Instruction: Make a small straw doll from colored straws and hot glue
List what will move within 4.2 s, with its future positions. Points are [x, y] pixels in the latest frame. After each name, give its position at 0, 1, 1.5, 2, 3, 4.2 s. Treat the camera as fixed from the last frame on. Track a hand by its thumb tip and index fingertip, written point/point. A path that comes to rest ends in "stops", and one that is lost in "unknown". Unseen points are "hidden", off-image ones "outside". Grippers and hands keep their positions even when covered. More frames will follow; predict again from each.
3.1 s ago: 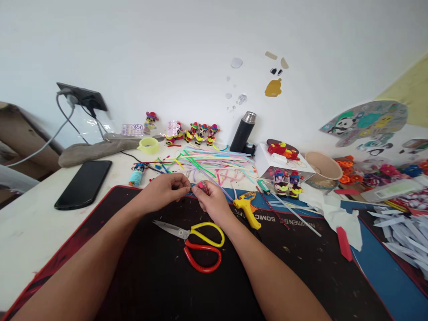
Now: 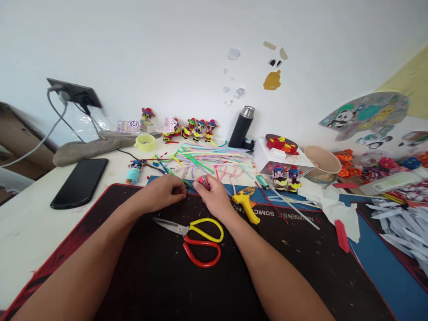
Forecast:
left hand: [184, 194]/[183, 197] [182, 185]/[185, 186] [180, 176]/[180, 181] [175, 175]/[181, 177] [179, 193]/[182, 196] [184, 193]/[183, 195]
right hand: [194, 182]/[198, 188] [193, 183]/[200, 190] [193, 186]/[203, 193] [207, 191]/[211, 194] [195, 201]/[196, 202] [190, 195]/[189, 195]

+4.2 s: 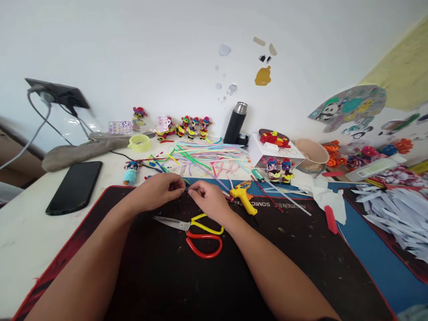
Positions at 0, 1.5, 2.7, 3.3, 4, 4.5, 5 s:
yellow hot glue gun: [243, 197] [243, 197] [245, 199] [248, 197] [212, 166] [204, 160] [219, 165]
small dark straw piece: [186, 187] [191, 185] [187, 183] [187, 183] hidden hidden [200, 189]
left hand: [183, 190]/[182, 193] [193, 186]/[188, 189] [191, 177]/[183, 178] [192, 178]/[184, 178] [197, 191]/[202, 180] [196, 188]/[202, 172] [200, 190]/[202, 179]
right hand: [189, 192]/[189, 192] [192, 184]/[192, 188] [242, 194]/[243, 193] [245, 201]/[246, 193] [216, 170]/[214, 167] [205, 164]/[197, 168] [213, 168]/[208, 174]

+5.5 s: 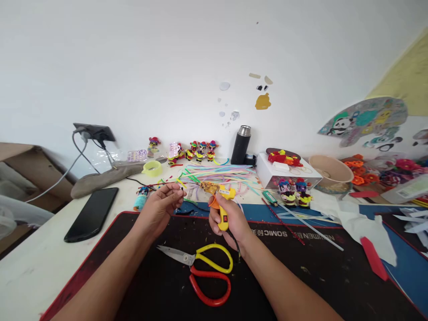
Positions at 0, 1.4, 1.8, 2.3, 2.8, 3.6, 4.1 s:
yellow hot glue gun: [221, 199] [217, 206] [219, 202] [223, 202] [225, 201] [233, 200] [230, 201]
left hand: [185, 191]/[180, 188] [188, 193]/[182, 189] [188, 192]/[181, 189] [188, 193]/[181, 188] [189, 193]/[181, 188] [190, 222]/[198, 213] [188, 225]/[196, 216]
right hand: [216, 192]/[209, 203] [208, 199]/[208, 221] [210, 198]/[203, 212] [213, 196]/[207, 212] [216, 195]/[208, 209] [227, 191]/[220, 203] [222, 193]/[215, 207]

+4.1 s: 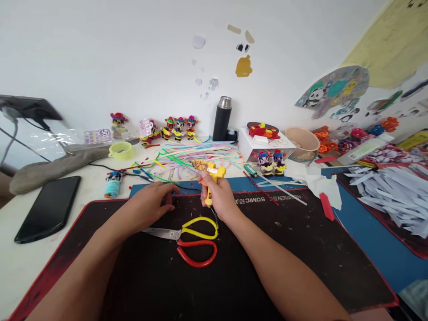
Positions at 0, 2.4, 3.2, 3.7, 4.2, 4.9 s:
yellow hot glue gun: [211, 176] [188, 182] [190, 180] [187, 181] [186, 182] [190, 176]
long translucent glue stick: [285, 191] hidden [118, 159] [130, 210] [167, 225] [181, 208]
right hand: [203, 169]/[198, 183] [175, 186]/[183, 199] [177, 186]/[183, 192] [179, 187]/[186, 189] [178, 189]/[185, 190] [186, 183]/[192, 181]

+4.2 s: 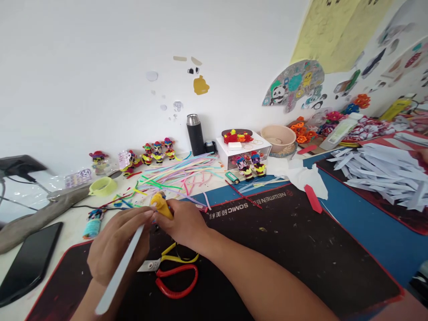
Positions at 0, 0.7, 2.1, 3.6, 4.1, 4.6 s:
yellow hot glue gun: [160, 206] [164, 199] [161, 205] [176, 195] stops
long translucent glue stick: [125, 261] [138, 239] [197, 210] hidden hidden hidden
left hand: [151, 217]/[149, 214] [154, 207]/[162, 205] [128, 206]/[126, 191] [151, 223]/[154, 226] stops
right hand: [150, 216]/[161, 214] [159, 207]/[169, 203] [150, 214]/[159, 220] [165, 193]/[165, 203] [161, 196]/[163, 207] [161, 197]/[163, 207]

